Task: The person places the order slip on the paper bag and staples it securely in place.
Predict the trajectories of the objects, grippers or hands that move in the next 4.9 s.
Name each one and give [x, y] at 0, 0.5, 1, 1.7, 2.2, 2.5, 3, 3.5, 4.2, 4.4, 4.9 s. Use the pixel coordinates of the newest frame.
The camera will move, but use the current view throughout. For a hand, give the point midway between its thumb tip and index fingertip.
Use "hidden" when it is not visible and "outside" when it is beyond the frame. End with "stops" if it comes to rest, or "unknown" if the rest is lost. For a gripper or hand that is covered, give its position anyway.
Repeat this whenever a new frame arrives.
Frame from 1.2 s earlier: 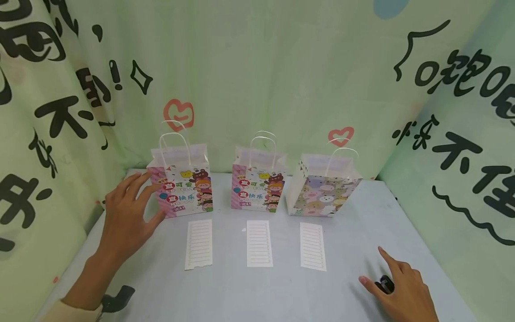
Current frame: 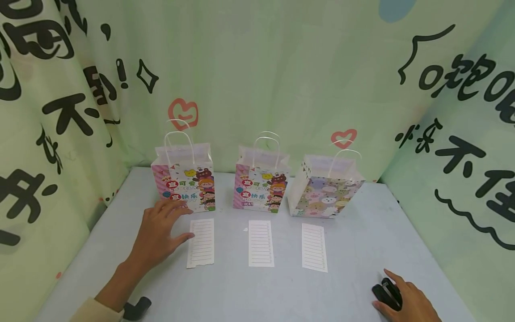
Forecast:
white order slip: [201, 242] [201, 243] [199, 245] [199, 244] [199, 244] [198, 243] [196, 231] [190, 216] [185, 197] [182, 192] [186, 190]
black stapler: [389, 296] [389, 296] [389, 296] [389, 296] [379, 286] [374, 280] [362, 270] [339, 257] [313, 242] [310, 243] [307, 245]
left hand: [201, 223] [206, 229] [206, 231] [206, 229] [201, 230] [199, 230] [199, 225] [194, 208] [188, 183] [189, 179] [193, 171]
right hand: [384, 288] [387, 292] [384, 286] [380, 280] [381, 288] [376, 283] [360, 264] [341, 247] [314, 233] [310, 233] [307, 235]

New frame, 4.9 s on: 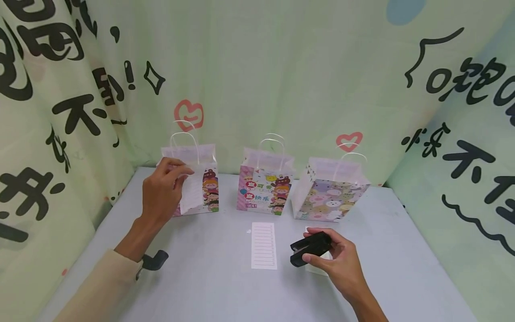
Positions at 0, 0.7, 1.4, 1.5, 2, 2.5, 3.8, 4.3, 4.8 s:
white order slip: [191, 191] [198, 189] [200, 187] stops
black stapler: [311, 248] [300, 240] [276, 219] [272, 217] [254, 205] [241, 187] [219, 159] stops
left hand: [198, 172] [202, 170] [204, 171] [204, 171] [204, 171] [205, 171] [207, 173] stops
right hand: [310, 238] [302, 229] [279, 204] [275, 201] [250, 191] [236, 171] [216, 149] [216, 151] [218, 146]

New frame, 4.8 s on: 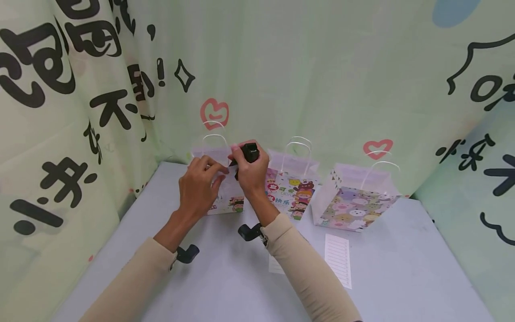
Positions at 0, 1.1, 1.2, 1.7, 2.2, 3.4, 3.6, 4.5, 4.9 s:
black stapler: [245, 157] [279, 184] [284, 188] [309, 208] [330, 231] [375, 263] [377, 265] [385, 273] [385, 273]
left hand: [232, 173] [230, 172] [230, 172] [234, 172] [258, 175] [284, 176] [286, 175] stops
right hand: [242, 147] [278, 172] [282, 175] [303, 194] [320, 216] [364, 252] [367, 254] [342, 244] [310, 241]

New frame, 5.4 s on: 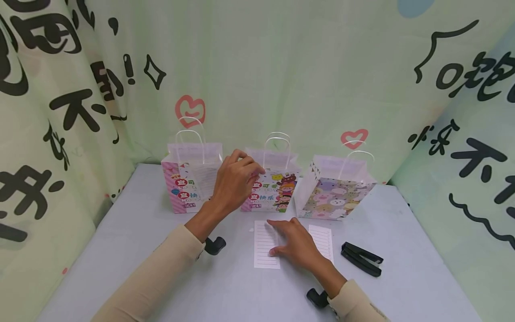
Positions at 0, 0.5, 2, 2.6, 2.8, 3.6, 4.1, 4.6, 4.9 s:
white order slip: [266, 244] [266, 245] [263, 195] [263, 192] stops
right hand: [276, 235] [273, 234] [272, 195] [273, 190] [280, 192] [316, 208] [335, 223] [350, 238] [351, 246]

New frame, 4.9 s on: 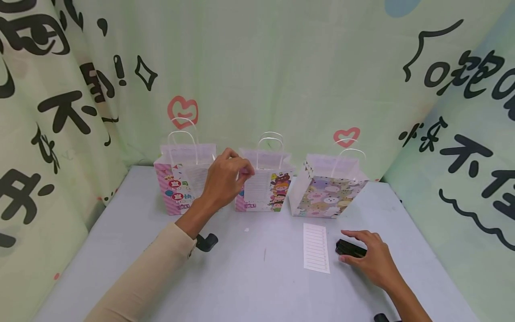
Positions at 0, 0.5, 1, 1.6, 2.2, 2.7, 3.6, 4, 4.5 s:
black stapler: [354, 253] [351, 251] [336, 236] [315, 227] [300, 205] [284, 186] [270, 161] [265, 163] [265, 159]
right hand: [345, 243] [344, 246] [331, 223] [306, 220] [290, 199] [278, 178] [264, 152] stops

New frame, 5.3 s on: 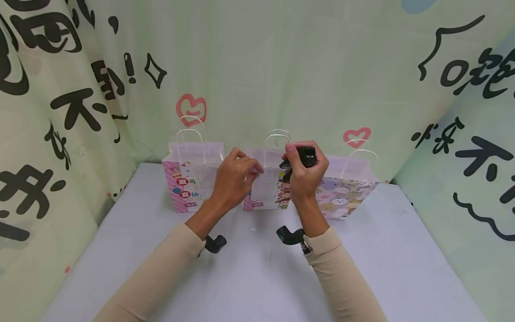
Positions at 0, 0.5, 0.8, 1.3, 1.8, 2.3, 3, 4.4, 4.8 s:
black stapler: [300, 161] [314, 176] [324, 190] [343, 216] [355, 231] [362, 239] [369, 255] [377, 267] [377, 267]
left hand: [268, 170] [266, 170] [268, 168] [287, 172] [309, 179] [329, 184] [339, 182] stops
right hand: [295, 147] [301, 165] [310, 181] [333, 201] [347, 213] [357, 224] [367, 240] [329, 241] [333, 240]

